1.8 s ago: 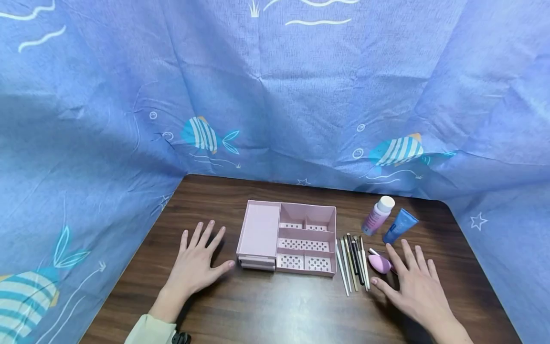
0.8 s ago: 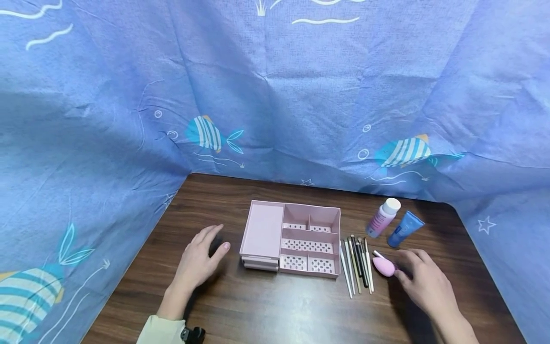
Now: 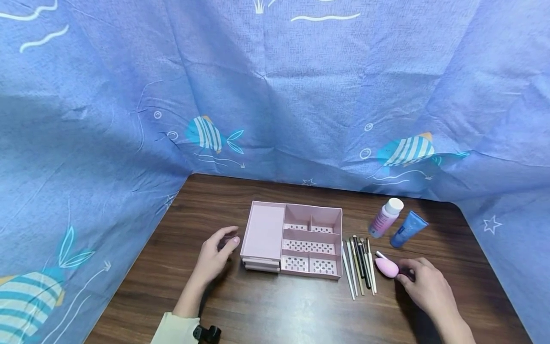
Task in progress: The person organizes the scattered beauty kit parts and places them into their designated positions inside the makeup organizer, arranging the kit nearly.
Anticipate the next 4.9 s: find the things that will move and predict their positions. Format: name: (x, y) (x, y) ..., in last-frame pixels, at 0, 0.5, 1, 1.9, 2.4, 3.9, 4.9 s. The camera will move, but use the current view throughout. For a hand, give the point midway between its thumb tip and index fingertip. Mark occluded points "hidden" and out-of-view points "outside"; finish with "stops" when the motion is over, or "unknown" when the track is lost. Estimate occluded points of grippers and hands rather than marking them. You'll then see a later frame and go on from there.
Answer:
red lip gloss tube with silver cap: (388, 260) (389, 261) (390, 263) (394, 259) (393, 250) (359, 231) (334, 232)
right hand: (401, 272) (402, 273) (403, 274) (406, 270) (402, 262) (363, 242) (342, 244)

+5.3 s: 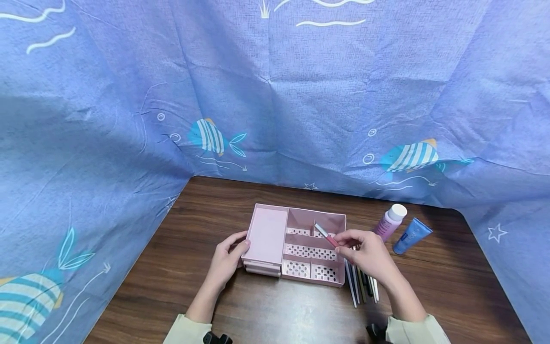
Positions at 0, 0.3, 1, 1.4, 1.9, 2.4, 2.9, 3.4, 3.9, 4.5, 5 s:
red lip gloss tube with silver cap: (327, 236) (319, 237) (307, 246) (303, 250) (301, 254) stops
right hand: (337, 248) (330, 248) (317, 253) (315, 254) (315, 256) (316, 254) (322, 253) (332, 253) (352, 256) (370, 260) (383, 265)

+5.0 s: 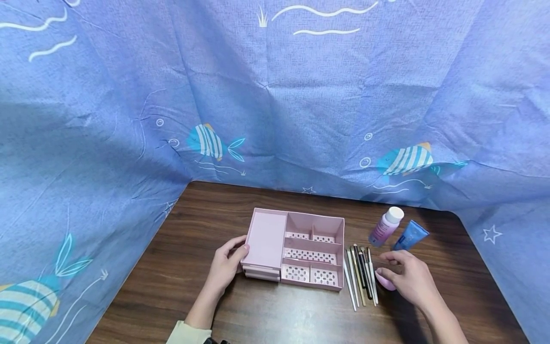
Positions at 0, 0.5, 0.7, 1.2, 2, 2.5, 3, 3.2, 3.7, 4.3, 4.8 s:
pink makeup sponge: (386, 279) (386, 279) (386, 279) (387, 277) (385, 273) (378, 263) (366, 253) (362, 249) (351, 245) (332, 250) (318, 257)
right hand: (381, 267) (387, 272) (387, 276) (386, 280) (385, 275) (378, 267) (368, 255) (363, 252) (352, 248) (332, 253) (317, 259)

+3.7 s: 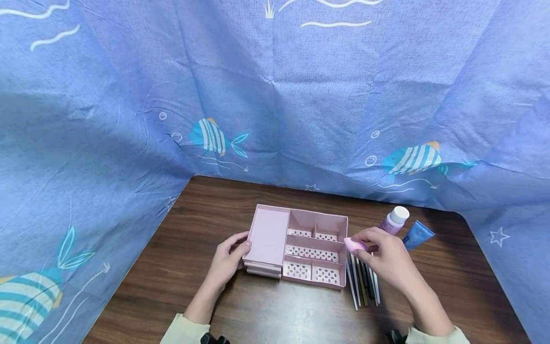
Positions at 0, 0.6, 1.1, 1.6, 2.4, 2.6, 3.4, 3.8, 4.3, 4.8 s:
pink makeup sponge: (355, 246) (335, 250) (321, 256) (310, 265) (303, 272) (300, 272) stops
right hand: (355, 248) (335, 253) (320, 258) (309, 267) (301, 273) (301, 274) (301, 274) (307, 272) (321, 269) (331, 267)

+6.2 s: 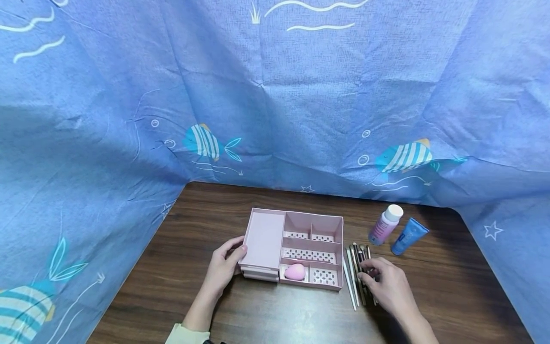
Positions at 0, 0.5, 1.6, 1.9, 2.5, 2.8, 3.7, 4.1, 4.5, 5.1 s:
slim white makeup brush: (372, 274) (372, 274) (374, 274) (374, 274) (375, 269) (375, 267) (375, 262) (376, 260) (375, 256) (373, 252)
right hand: (361, 273) (370, 274) (377, 276) (378, 275) (379, 270) (379, 268) (378, 263) (380, 259) (378, 256) (375, 250)

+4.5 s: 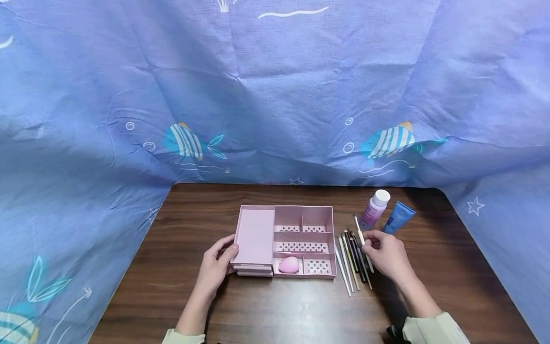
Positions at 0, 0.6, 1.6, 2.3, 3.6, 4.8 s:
slim white makeup brush: (363, 244) (361, 240) (348, 231) (327, 229) (285, 230) (269, 236)
right hand: (367, 243) (364, 238) (351, 231) (329, 228) (285, 231) (267, 234)

